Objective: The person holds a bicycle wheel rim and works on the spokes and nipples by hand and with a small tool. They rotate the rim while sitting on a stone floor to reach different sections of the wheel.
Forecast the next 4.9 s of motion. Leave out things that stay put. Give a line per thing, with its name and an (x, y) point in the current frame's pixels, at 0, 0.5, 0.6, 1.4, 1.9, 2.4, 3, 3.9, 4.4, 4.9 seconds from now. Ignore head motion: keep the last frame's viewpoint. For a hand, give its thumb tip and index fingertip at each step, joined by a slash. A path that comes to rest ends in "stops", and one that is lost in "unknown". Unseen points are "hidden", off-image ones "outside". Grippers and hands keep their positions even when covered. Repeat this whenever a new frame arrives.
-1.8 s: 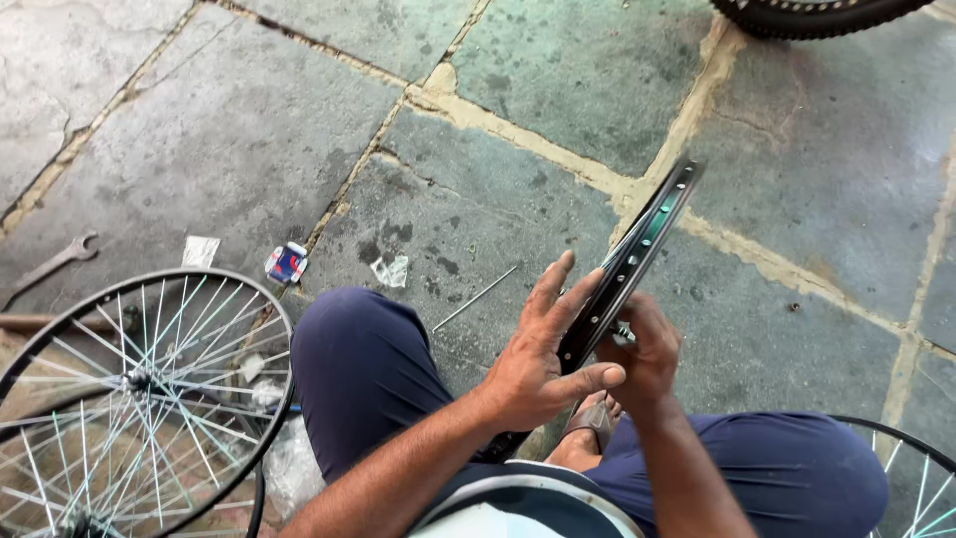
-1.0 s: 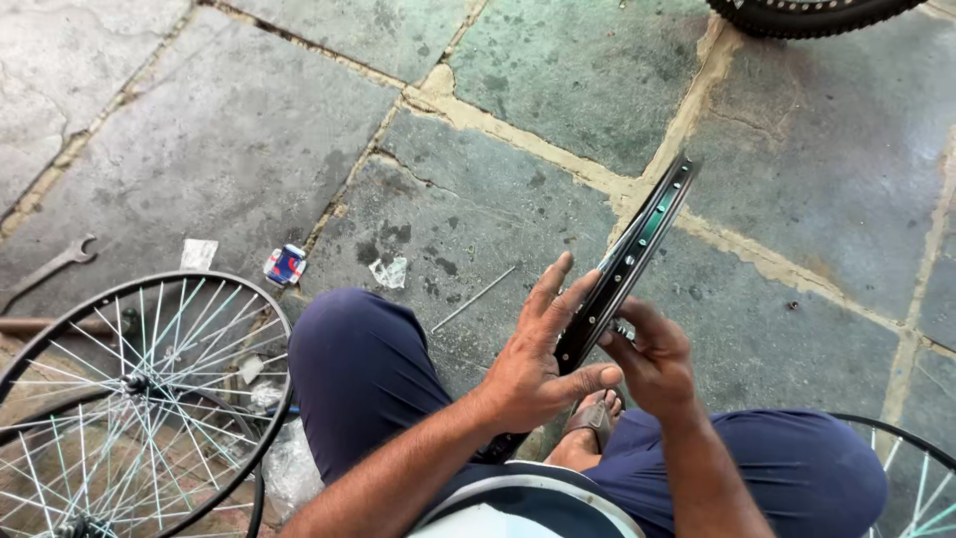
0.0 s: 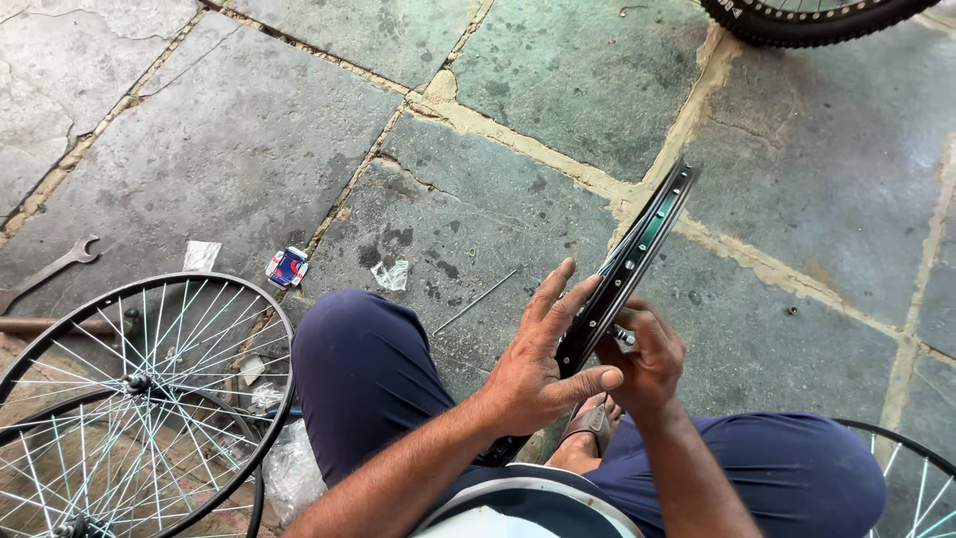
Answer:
left hand: (615, 385)/(589, 278) (659, 306)/(640, 199) (647, 315)/(636, 213) (599, 403)/(585, 298) (601, 402)/(560, 286) (600, 399)/(559, 287) (602, 395)/(561, 285) (603, 398)/(562, 293) stops
right hand: (592, 326)/(606, 316) (606, 322)/(606, 312) (599, 329)/(602, 320) (588, 333)/(600, 314) (596, 347)/(615, 312) (575, 332)/(589, 295) (595, 351)/(574, 315) (597, 345)/(591, 307) (634, 354)/(618, 317) (578, 361)/(564, 322)

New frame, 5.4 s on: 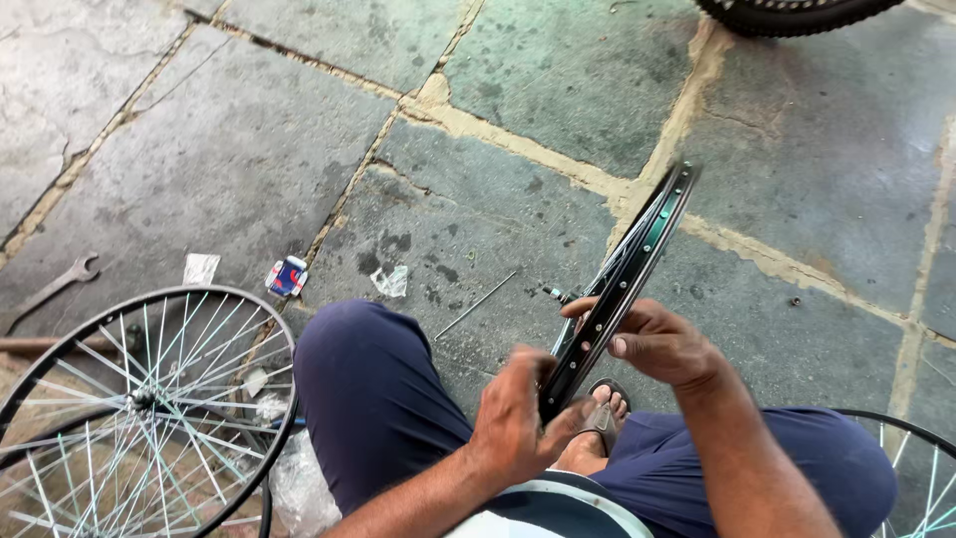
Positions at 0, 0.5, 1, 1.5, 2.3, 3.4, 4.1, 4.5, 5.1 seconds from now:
small metal spoke key: hidden (631, 338) (629, 336) (660, 300) hidden (602, 315) (623, 331) (637, 342) hidden
left hand: (591, 403)/(553, 368) (597, 412)/(552, 396) (590, 407)/(553, 391) (602, 367)/(582, 328) (576, 418)/(566, 374) (570, 422)/(565, 387) (565, 421)/(560, 387) (565, 420)/(564, 383) (569, 419)/(561, 379)
right hand: (620, 350)/(584, 330) (592, 336)/(594, 318) (588, 332)/(595, 314) (670, 311)/(664, 293) (603, 353)/(617, 318) (612, 321)/(624, 300) (617, 359)/(616, 332) (595, 321)/(621, 294) (588, 352)/(573, 314)

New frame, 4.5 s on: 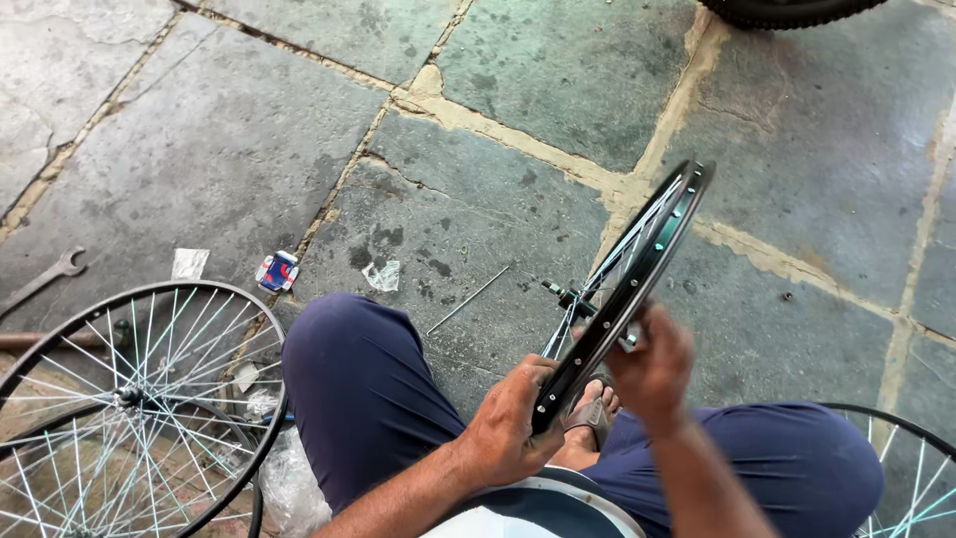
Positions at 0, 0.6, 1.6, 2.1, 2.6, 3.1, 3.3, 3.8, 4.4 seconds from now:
small metal spoke key: (629, 338) hidden (634, 339) (631, 333) (628, 327) (623, 330) (621, 331) (626, 321) (631, 309)
left hand: (557, 418)/(555, 380) (561, 416)/(553, 376) (556, 417)/(552, 381) (568, 415)/(559, 377) (557, 412)/(549, 369) (555, 414)/(548, 373) (555, 418)/(546, 375) (609, 380)/(579, 288) (591, 403)/(576, 338)
right hand: (586, 317)/(612, 290) (580, 349)/(564, 311) (578, 314)/(609, 306) (614, 327)/(590, 294) (608, 335)/(612, 300) (609, 328)/(587, 296) (573, 329)/(586, 299) (623, 311)/(613, 301) (622, 323)/(626, 305)

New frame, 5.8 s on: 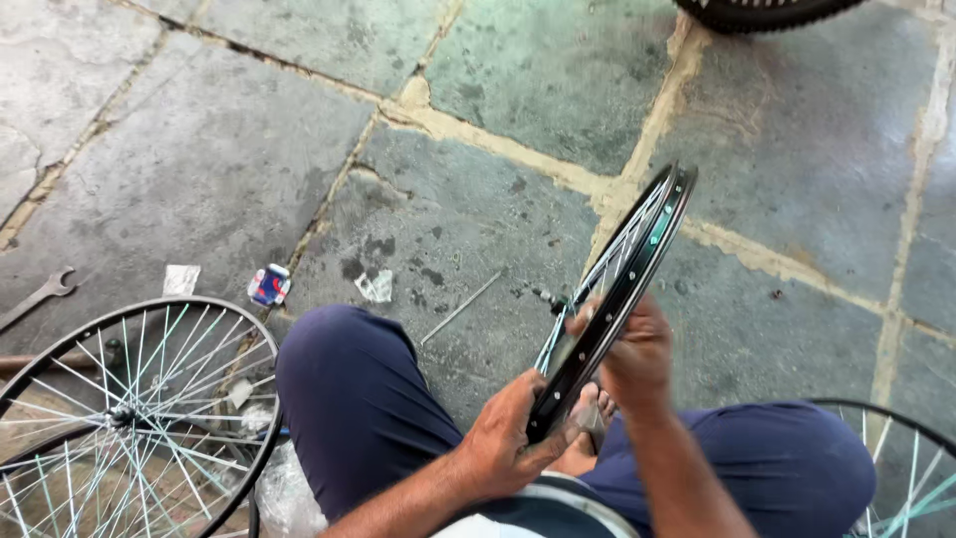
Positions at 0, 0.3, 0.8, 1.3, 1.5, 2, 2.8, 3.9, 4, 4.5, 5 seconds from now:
left hand: (577, 425)/(549, 403) (574, 429)/(548, 400) (570, 433)/(554, 400) (570, 429)/(549, 392) (570, 427)/(552, 400) (566, 427)/(545, 395) (559, 435)/(542, 398) (577, 425)/(558, 335) (571, 420)/(563, 345) (572, 425)/(562, 380) (569, 427)/(562, 379)
right hand: (594, 322)/(607, 304) (613, 342)/(582, 305) (610, 344)/(619, 311) (599, 337)/(597, 314) (586, 309)/(622, 334) (624, 332)/(582, 308) (615, 339)/(582, 325) (635, 312)/(611, 294) (605, 326)/(605, 298) (588, 310)/(601, 283) (582, 320)/(607, 326)

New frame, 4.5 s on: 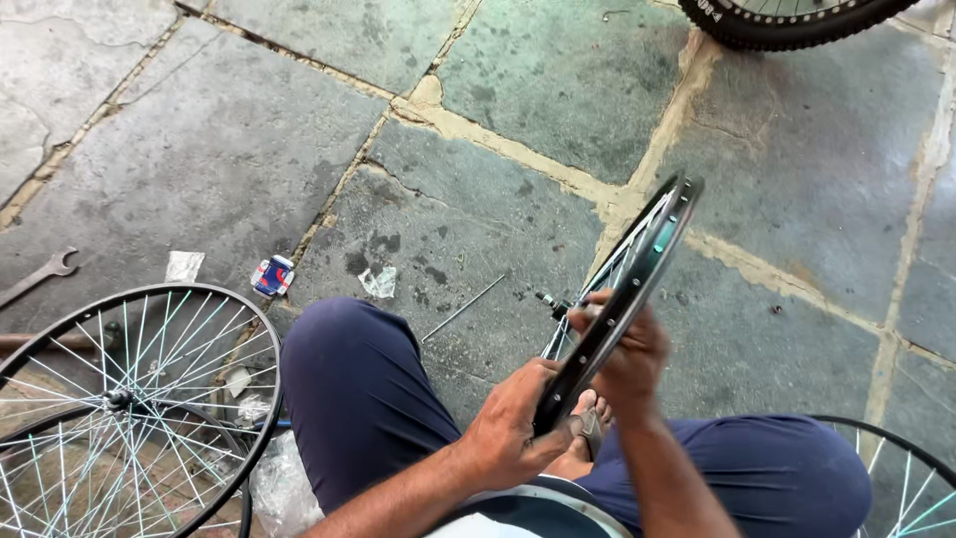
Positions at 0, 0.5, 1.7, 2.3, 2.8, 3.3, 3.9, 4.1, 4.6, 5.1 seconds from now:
black spoked bicycle wheel: (608, 311) (611, 314) (611, 307) (602, 308) (612, 300) (624, 284) (649, 318) (650, 317) (628, 305) (634, 304)
small metal spoke key: (593, 311) hidden (625, 346) (754, 357) (846, 365) hidden hidden hidden hidden hidden
round silver spoke key: hidden hidden hidden hidden (722, 394) (659, 432) (906, 334) (665, 298) (606, 304) (606, 299)
left hand: (574, 426)/(566, 380) (572, 427)/(566, 379) (578, 425)/(568, 375) (588, 379)/(574, 282) (593, 364)/(595, 286) (580, 346)/(579, 270) (615, 367)/(630, 289) (615, 370)/(626, 294) (593, 368)/(583, 298) (608, 370)/(591, 310)
right hand: (593, 313)/(606, 286) (586, 322)/(611, 329) (591, 348)/(584, 315) (590, 325)/(588, 290) (843, 370)/(854, 363) (662, 426)/(680, 409) (919, 335)/(917, 329) (681, 338)/(696, 322) (612, 323)/(626, 303) (616, 320)/(629, 303)

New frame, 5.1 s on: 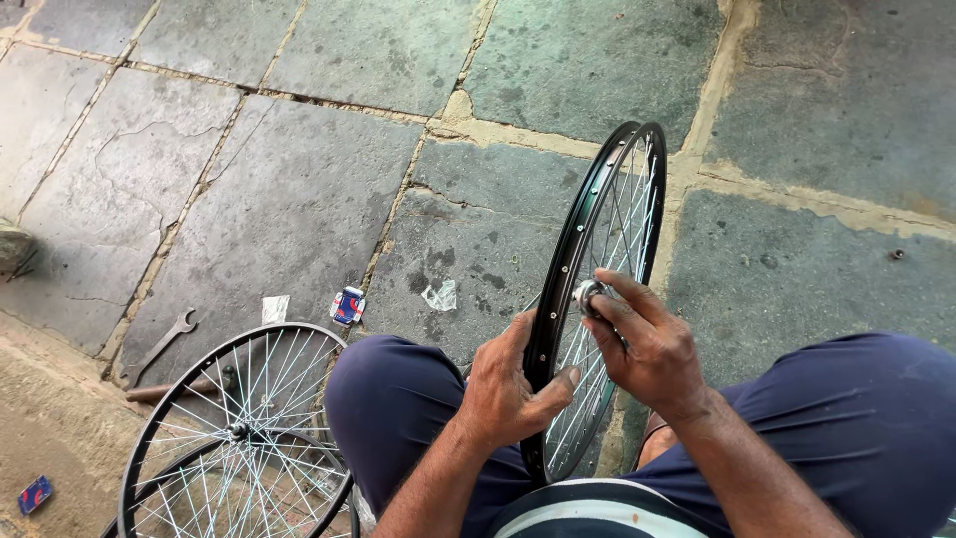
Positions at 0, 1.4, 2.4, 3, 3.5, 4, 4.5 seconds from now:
black spoked bicycle wheel: (595, 302) (591, 295) (557, 295) (557, 289) (573, 294) (569, 288) (569, 296)
round silver spoke key: (590, 296) (604, 312) (608, 318) hidden hidden (611, 316) hidden
left hand: (572, 376)/(553, 315) (590, 377)/(560, 349) (578, 381)/(542, 342) (584, 375)/(545, 348) (589, 390)/(548, 366) (581, 385)/(545, 349) (584, 385)/(544, 369)
right hand: (584, 321)/(595, 300) (586, 335)/(596, 308) (575, 301)/(579, 276) (574, 326)/(555, 297) (610, 321)/(597, 280) (553, 338)/(533, 302) (583, 333)/(567, 299)

